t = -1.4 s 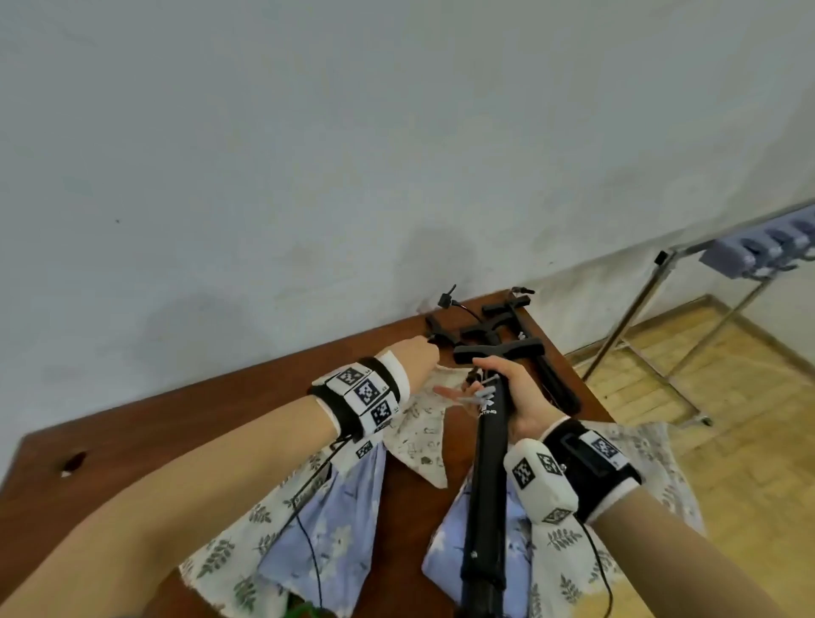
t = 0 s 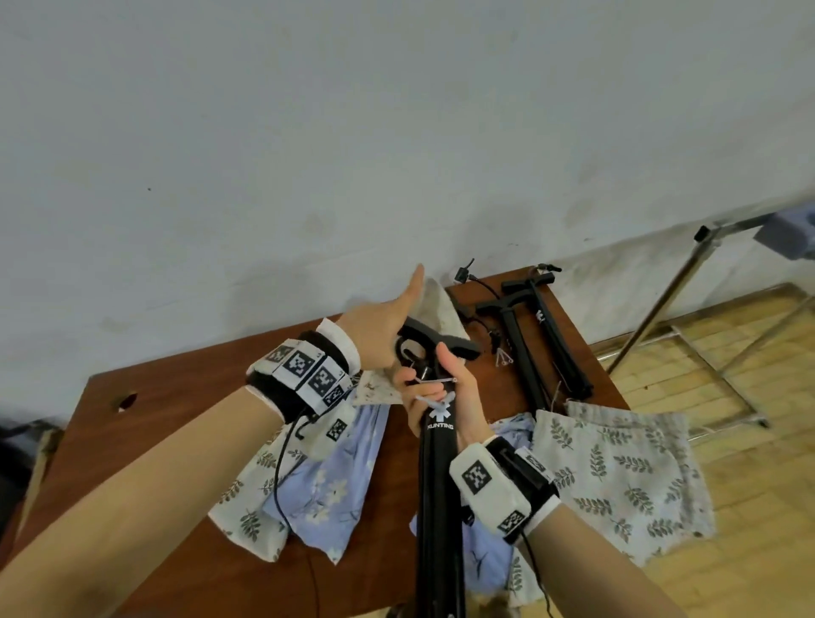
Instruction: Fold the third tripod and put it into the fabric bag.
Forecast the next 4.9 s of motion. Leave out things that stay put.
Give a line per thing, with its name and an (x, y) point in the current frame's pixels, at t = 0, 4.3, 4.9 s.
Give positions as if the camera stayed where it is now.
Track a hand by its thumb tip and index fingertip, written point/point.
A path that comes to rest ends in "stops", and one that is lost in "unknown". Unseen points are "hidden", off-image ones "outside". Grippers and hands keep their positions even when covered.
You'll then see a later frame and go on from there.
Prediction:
black T-handled pump (tripod): hidden (434, 390) (404, 370)
cream patterned drawstring bag: (427, 319) (381, 444) (395, 433)
left hand: (403, 353)/(421, 266) (436, 423)/(444, 382) (422, 385)/(410, 366)

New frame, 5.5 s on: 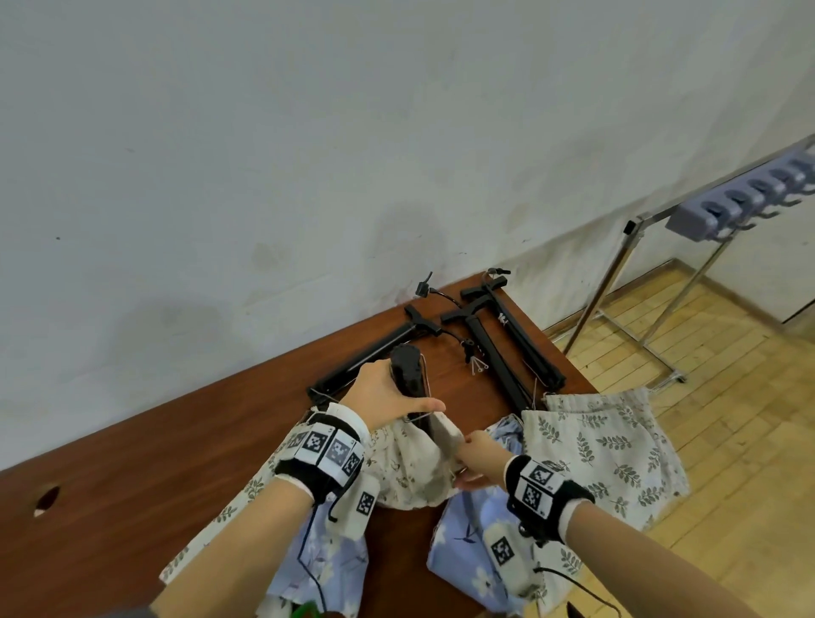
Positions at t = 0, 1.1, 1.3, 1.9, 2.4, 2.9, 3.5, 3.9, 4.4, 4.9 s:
black T-handled pump (tripod): (411, 389) (404, 347) (427, 359) (394, 357) (433, 395) (446, 365) (450, 371) (451, 369) (418, 383) (422, 376)
cream patterned drawstring bag: (410, 461) (435, 419) (431, 431) (446, 391) (434, 446) (433, 436) (423, 427) (414, 423) (414, 432) (420, 424)
left hand: (446, 401)/(411, 398) (429, 340)/(417, 329) (450, 378)/(435, 369) (416, 371)/(408, 367) (449, 416)/(449, 372) (444, 386)/(439, 367) (398, 428)/(374, 406) (347, 375)/(343, 378) (448, 378)/(458, 343) (440, 349)/(443, 340)
right hand: (455, 458)/(454, 466) (489, 349)/(491, 353) (453, 355)/(452, 367) (478, 344)/(458, 353) (464, 382)/(464, 382) (468, 382)/(442, 350) (440, 372)/(450, 365) (445, 368)/(457, 366) (418, 396)/(417, 374) (463, 373)/(465, 392)

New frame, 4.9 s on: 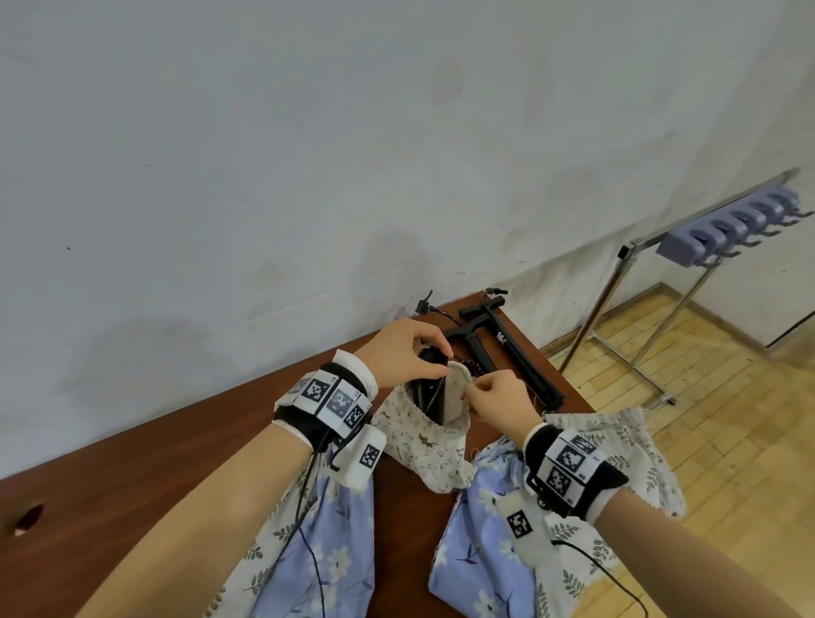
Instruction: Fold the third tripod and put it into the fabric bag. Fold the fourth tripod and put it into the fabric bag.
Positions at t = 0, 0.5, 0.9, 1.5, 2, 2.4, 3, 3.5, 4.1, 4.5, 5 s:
black T-handled pump (tripod): (430, 391) (424, 378) (434, 376) (443, 363) (445, 380) (449, 368) (401, 327) (336, 421) hidden hidden hidden
cream patterned drawstring bag: (427, 440) (435, 424) (434, 423) (435, 412) (433, 409) (447, 420) (386, 429) (304, 520) (301, 532) stops
blue floral drawstring bag: (481, 542) (481, 542) (481, 542) (481, 542) (481, 542) (481, 542) (481, 542) (481, 542) (476, 535) (450, 444) (431, 412)
left hand: (449, 365)/(451, 356) (446, 362)/(446, 352) (459, 363)/(455, 350) (452, 310)/(449, 305) (414, 324)/(441, 299) (476, 384)/(467, 362) (414, 366)/(414, 356) (350, 460)/(335, 445) (382, 401)/(382, 390) (463, 397)/(458, 396) (403, 337)/(414, 344)
right hand: (468, 389)/(469, 408) (500, 365)/(498, 356) (494, 311)/(479, 314) (445, 336)/(436, 308) (429, 331)/(424, 323) (446, 315)/(440, 308) (469, 263)/(458, 267) (496, 432)/(491, 432) (495, 452)/(488, 454) (461, 380)/(449, 358) (491, 374)/(496, 369)

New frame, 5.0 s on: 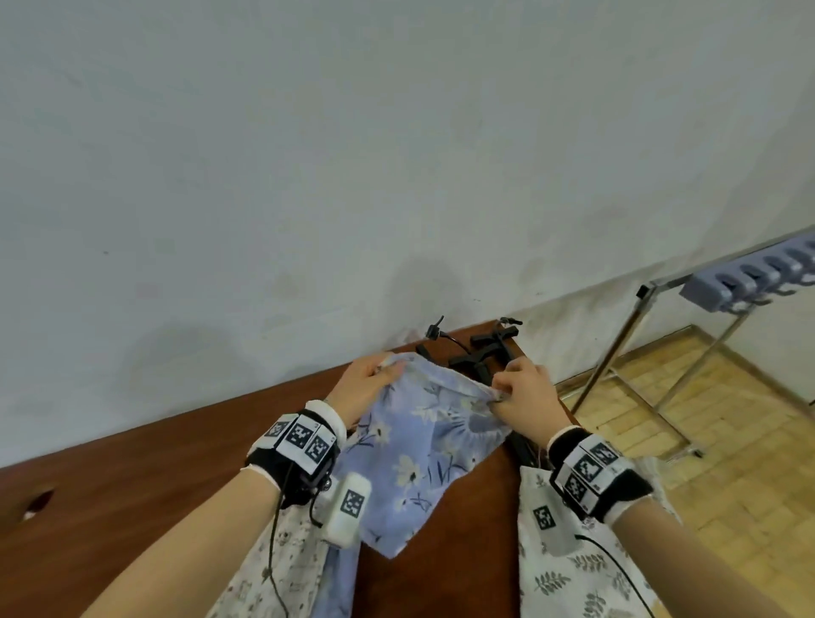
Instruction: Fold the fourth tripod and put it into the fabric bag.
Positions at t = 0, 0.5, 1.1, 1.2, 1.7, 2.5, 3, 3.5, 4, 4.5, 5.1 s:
black T-handled pump (tripod): (481, 372) (481, 372) (481, 372) (481, 372) (481, 372) (481, 372) (489, 384) (491, 368) (498, 355) (497, 371) (501, 416)
blue floral drawstring bag: (420, 440) (469, 448) (485, 429) (484, 426) (455, 438) (408, 406) (414, 425) (407, 414) (396, 391) (463, 486) (441, 516)
left hand: (403, 360)/(414, 368) (443, 454)/(449, 408) (377, 434)/(398, 451) (371, 466)/(409, 448) (455, 391)/(435, 387) (345, 380)/(340, 388) (371, 399)/(382, 412) (366, 388)/(376, 399) (411, 315)/(414, 283) (462, 356)/(464, 374) (495, 419)/(482, 390)
right hand: (491, 406)/(495, 402) (449, 415)/(446, 403) (536, 358)/(523, 359) (532, 357)/(523, 353) (486, 372)/(458, 384) (477, 402)/(465, 413) (498, 416)/(509, 398) (492, 401)/(506, 387) (504, 383)/(505, 353) (476, 398)/(488, 374) (461, 395)/(463, 382)

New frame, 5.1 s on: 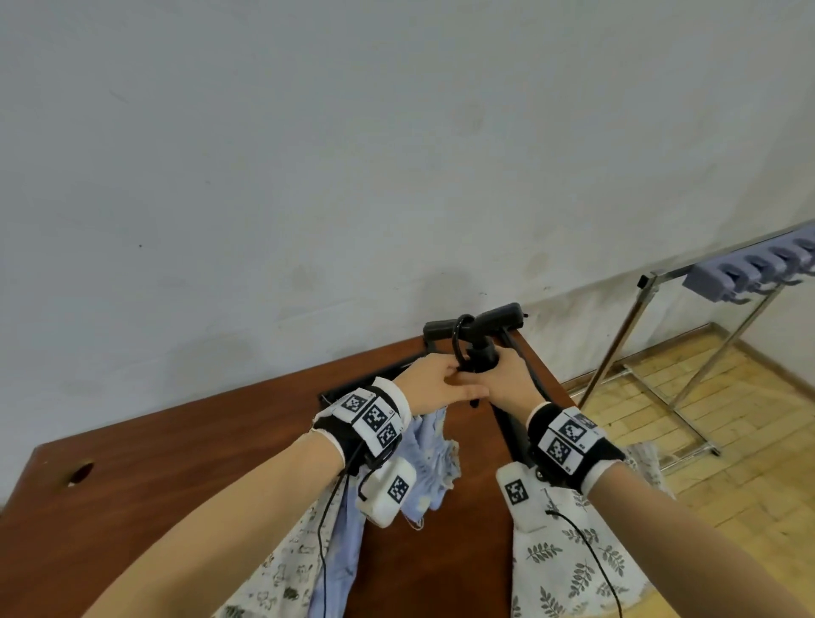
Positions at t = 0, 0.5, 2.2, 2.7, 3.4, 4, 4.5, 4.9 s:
black T-handled pump (tripod): (490, 389) (528, 414) hidden (441, 438) (419, 398) (421, 371) (421, 349) (426, 349)
blue floral drawstring bag: (427, 465) (407, 455) (478, 390) (426, 446) (438, 435) (449, 421) (443, 412) (425, 413)
left hand: (485, 392)/(476, 369) (396, 405)/(392, 408) (429, 433)/(444, 428) (382, 417)/(392, 411) (418, 361)/(404, 382) (425, 341)/(412, 360) (416, 320)/(414, 352) (385, 367)/(380, 366)
right hand: (457, 373)/(459, 361) (488, 381)/(491, 376) unknown

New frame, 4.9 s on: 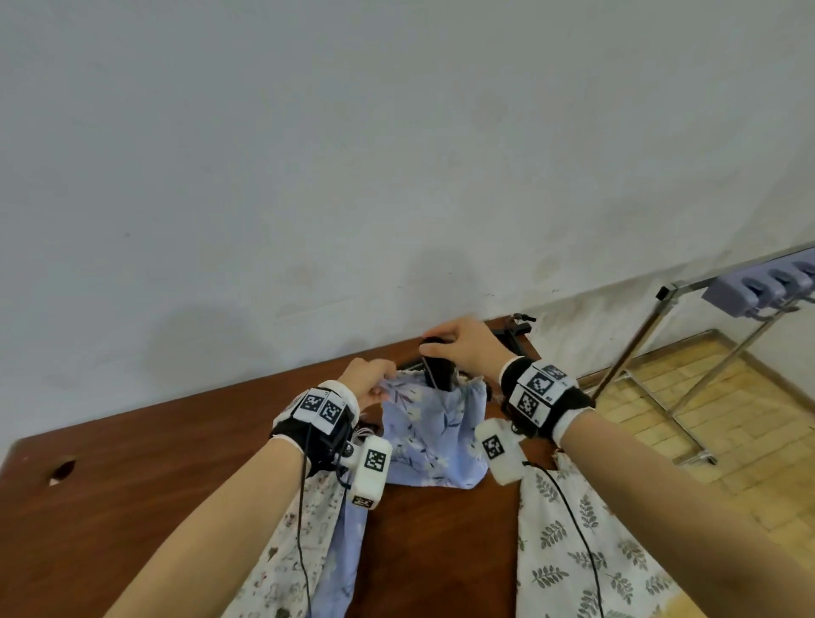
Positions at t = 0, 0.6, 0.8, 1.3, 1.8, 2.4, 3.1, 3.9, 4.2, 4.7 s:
black T-handled pump (tripod): (438, 363) (444, 361) (448, 358) (453, 375) (452, 379) (458, 376) (442, 371) (447, 388) (449, 394) (463, 383)
blue floral drawstring bag: (433, 431) (438, 444) (440, 447) (446, 452) (443, 450) (441, 453) (430, 453) (439, 454) (436, 458) (442, 451)
left hand: (391, 378)/(386, 377) (412, 438)/(413, 430) (404, 442)/(402, 426) (426, 412)/(424, 405) (414, 398)/(416, 387) (406, 393)/(406, 395) (427, 326)/(434, 321) (455, 381)/(442, 330) (461, 393)/(461, 347) (461, 335)/(469, 335)
right hand: (421, 348)/(422, 339) (423, 363)/(447, 332) (431, 372)/(442, 350) (431, 356)/(455, 348) (433, 383)/(448, 367) (436, 379)/(450, 363) (422, 391)/(432, 374) (497, 336)/(477, 342) (478, 329)/(464, 325) (458, 336)/(459, 328)

